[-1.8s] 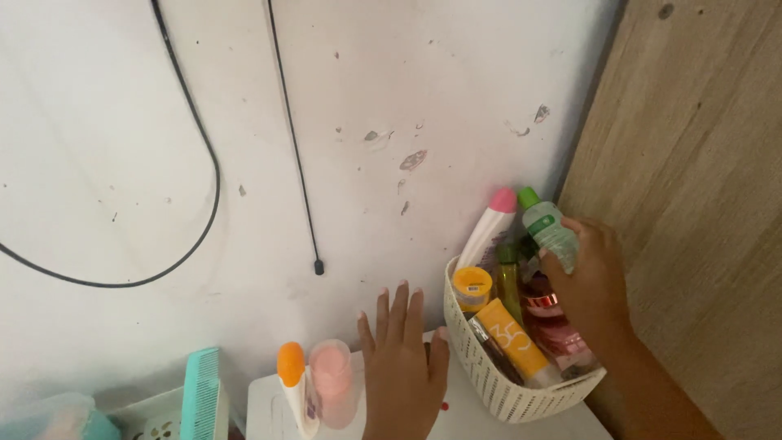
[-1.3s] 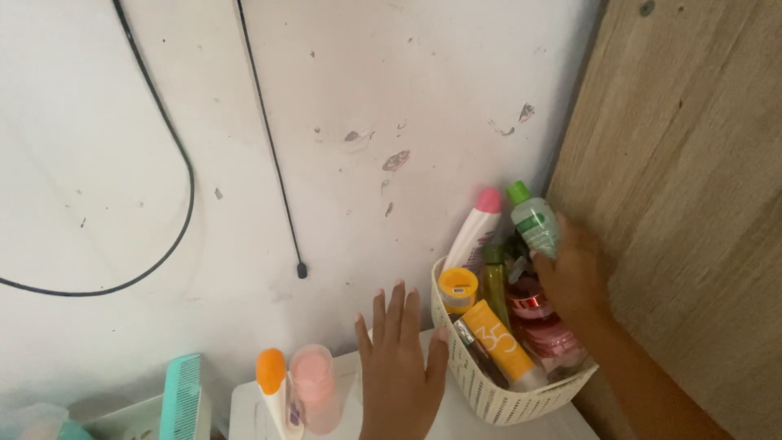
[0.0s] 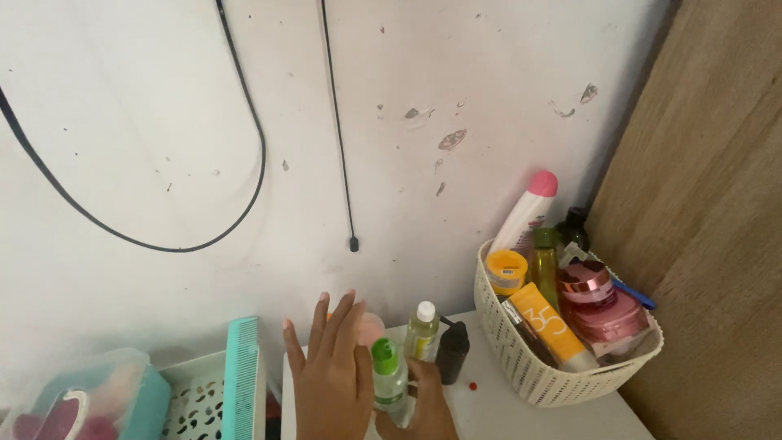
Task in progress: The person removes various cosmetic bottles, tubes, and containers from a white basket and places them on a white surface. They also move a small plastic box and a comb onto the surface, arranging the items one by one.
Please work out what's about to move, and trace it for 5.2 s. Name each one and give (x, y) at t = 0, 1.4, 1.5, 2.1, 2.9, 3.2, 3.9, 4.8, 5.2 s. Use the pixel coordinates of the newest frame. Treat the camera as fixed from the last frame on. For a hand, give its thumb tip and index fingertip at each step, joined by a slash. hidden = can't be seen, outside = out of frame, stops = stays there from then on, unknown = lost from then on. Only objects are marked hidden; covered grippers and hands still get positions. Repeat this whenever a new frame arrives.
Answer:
white lotion bottle with pink cap: (523, 218) (533, 217) (534, 216) (526, 219) (517, 217) (518, 198) (414, 225) (383, 293) (391, 301)
left hand: (358, 344)/(365, 304) (508, 290)/(500, 252) (512, 288)/(502, 251) (488, 296)/(471, 251) (438, 279)/(425, 239) (401, 276)/(389, 241) (363, 283)/(358, 257) (351, 298)/(359, 268) (361, 302)/(362, 269)
right hand: (379, 409)/(400, 357) (523, 214)/(558, 187) (522, 215)/(560, 188) (523, 203)/(544, 184) (500, 218)/(539, 181) (498, 191)/(544, 153) (394, 207)/(442, 175) (362, 267)/(381, 257) (374, 281)/(388, 260)

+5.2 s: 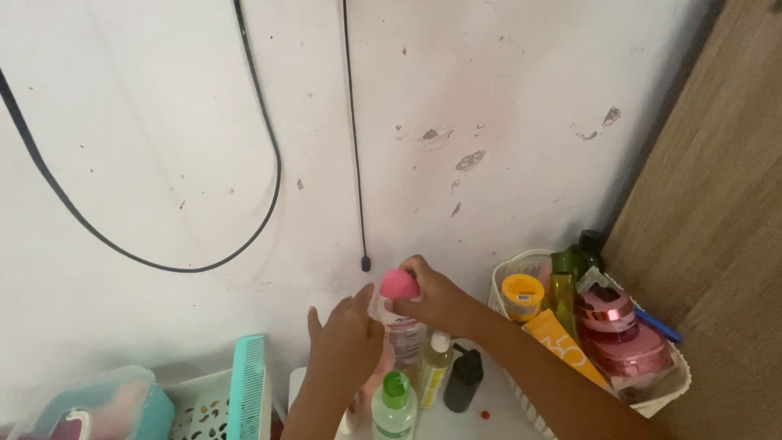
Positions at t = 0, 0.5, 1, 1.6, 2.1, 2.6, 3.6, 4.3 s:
small jar with yellow lid: (522, 296) (522, 296) (518, 293) (514, 289) (499, 328) (445, 433) hidden hidden
orange sunscreen tube: (565, 351) (565, 351) (565, 351) (565, 351) (565, 351) (565, 351) (566, 346) (580, 313)
left hand: (369, 323)/(370, 286) (371, 320)/(371, 284) (377, 304)/(375, 264) (445, 312)/(445, 267) (412, 340)/(413, 291) (420, 352)/(407, 309) (553, 333)/(540, 290) (538, 333)/(522, 293)
right hand: (384, 303)/(398, 279) (387, 314)/(391, 285) (466, 258)/(462, 243) (515, 308)/(503, 275) (486, 341)/(486, 309) outside/(434, 413) (578, 346)/(567, 319) (581, 307)/(577, 288)

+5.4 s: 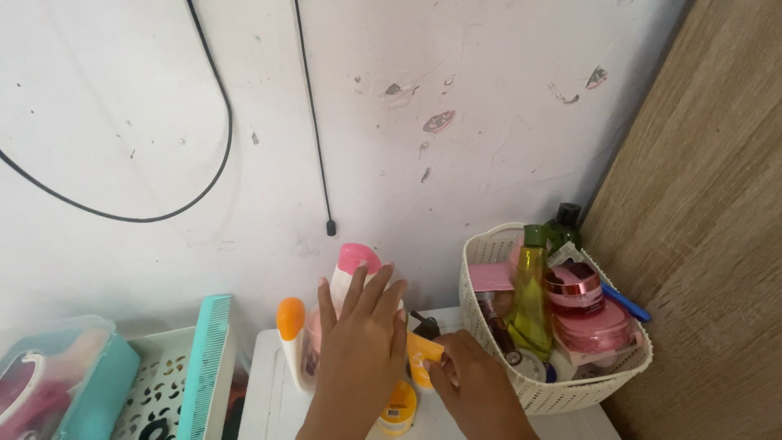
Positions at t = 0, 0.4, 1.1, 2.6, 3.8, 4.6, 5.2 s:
orange sunscreen tube: (424, 361) (435, 376) (436, 384) stops
olive-green oil bottle: (529, 297) (529, 297) (534, 299) (396, 268) (249, 344) (259, 355) (268, 362)
small pink jar with shiny lid: (573, 287) (573, 287) (573, 287) (573, 287) (573, 287) (573, 287) (550, 289)
left hand: (395, 316)/(405, 287) (425, 313)/(433, 287) (488, 292)/(480, 251) (413, 291)/(392, 245) (252, 359)/(238, 336) (258, 353)/(254, 336) (337, 287)/(315, 240)
right hand: (431, 366)/(435, 353) (436, 377)/(436, 356) (530, 241)/(544, 210) (410, 201)/(387, 173) (335, 269)/(334, 254) (359, 285)/(355, 267) (482, 277)/(468, 258)

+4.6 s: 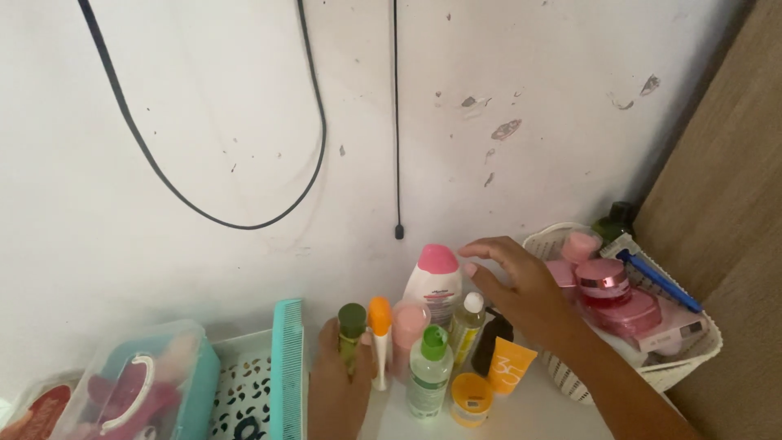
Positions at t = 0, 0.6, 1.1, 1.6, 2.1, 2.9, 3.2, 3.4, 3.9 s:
small pink jar with shiny lid: (602, 281) (615, 280) (624, 279) (654, 267) (667, 267) (634, 260) (630, 254) (618, 248) (562, 263)
wide pink jar: (626, 314) (626, 314) (626, 314) (626, 314) (626, 314) (611, 300) (619, 287) (612, 282) (552, 299)
left hand: (363, 337)/(354, 323) (462, 268)/(441, 228) (634, 300)/(623, 258) (634, 315)/(615, 260) (653, 304)/(616, 247) (634, 296)/(586, 232) (630, 291)/(582, 224) (629, 285)/(560, 215) (575, 302)/(520, 223)
right hand: (470, 268)/(459, 254) (567, 262)/(549, 247) (598, 295)/(607, 266) (627, 280)/(632, 244) (662, 272)/(638, 245) (604, 317)/(617, 278) (594, 315)/(636, 228) (586, 312)/(638, 215) (536, 326)/(565, 227)

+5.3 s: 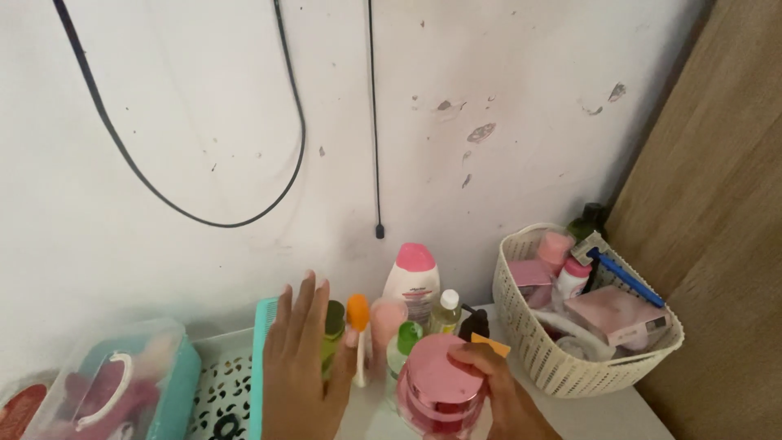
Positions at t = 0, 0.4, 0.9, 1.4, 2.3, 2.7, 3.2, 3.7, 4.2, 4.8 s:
small pink jar with shiny lid: (442, 376) (382, 418) (354, 428) (342, 430) (353, 422) (372, 405) stops
wide pink jar: (435, 408) outside outside outside outside (382, 431) hidden hidden hidden hidden
blue razor: (621, 273) (621, 273) (621, 273) (621, 273) (621, 273) (621, 273) (601, 256) (606, 265) (591, 307) (544, 397)
left hand: (348, 337)/(325, 285) (324, 377)/(297, 330) (307, 387)/(290, 343) (310, 383)/(295, 338) (318, 375)/(299, 329) (361, 345)/(346, 293) (579, 293)/(568, 246) (568, 286)/(562, 248) (522, 295)/(530, 253) (494, 324)/(513, 266)
right hand: outside/(458, 349) outside/(392, 393) outside/(353, 408) outside/(348, 416) outside/(352, 404) (387, 417)/(401, 392) (603, 272)/(593, 255) (618, 279)/(608, 261) (602, 326)/(591, 299) (559, 423)/(546, 411)

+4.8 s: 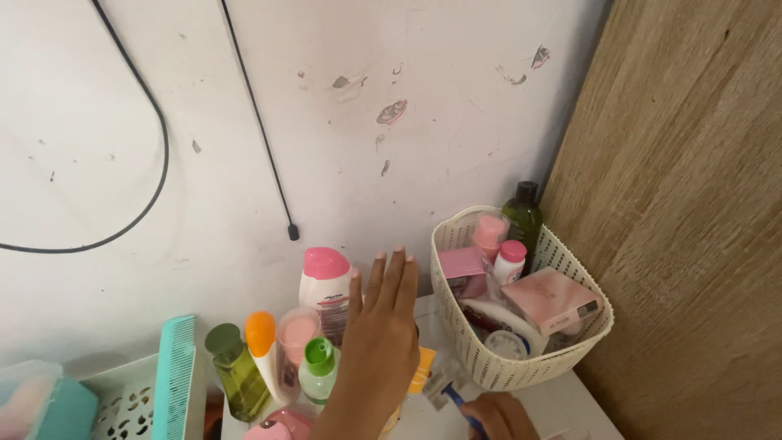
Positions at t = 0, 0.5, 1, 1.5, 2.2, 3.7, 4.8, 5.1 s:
blue razor: (456, 400) (448, 405) (433, 387) (433, 387) (433, 387) (433, 387) hidden hidden
small pink box: (462, 270) (462, 270) (462, 270) (473, 266) (479, 252) (382, 287) (402, 305) (402, 305)
left hand: (399, 326)/(412, 260) (429, 307)/(431, 256) (468, 281)/(461, 231) (474, 280)/(464, 243) (486, 269)/(469, 235) (357, 239)/(348, 210) (350, 234)/(322, 202) (376, 237)/(348, 202)
right hand: (476, 423)/(463, 411) (463, 425)/(460, 424) (512, 247)/(509, 239) (506, 241)/(494, 226) (507, 236)/(499, 227) (396, 302)/(378, 264) (420, 288)/(392, 271) (489, 216)/(477, 210)

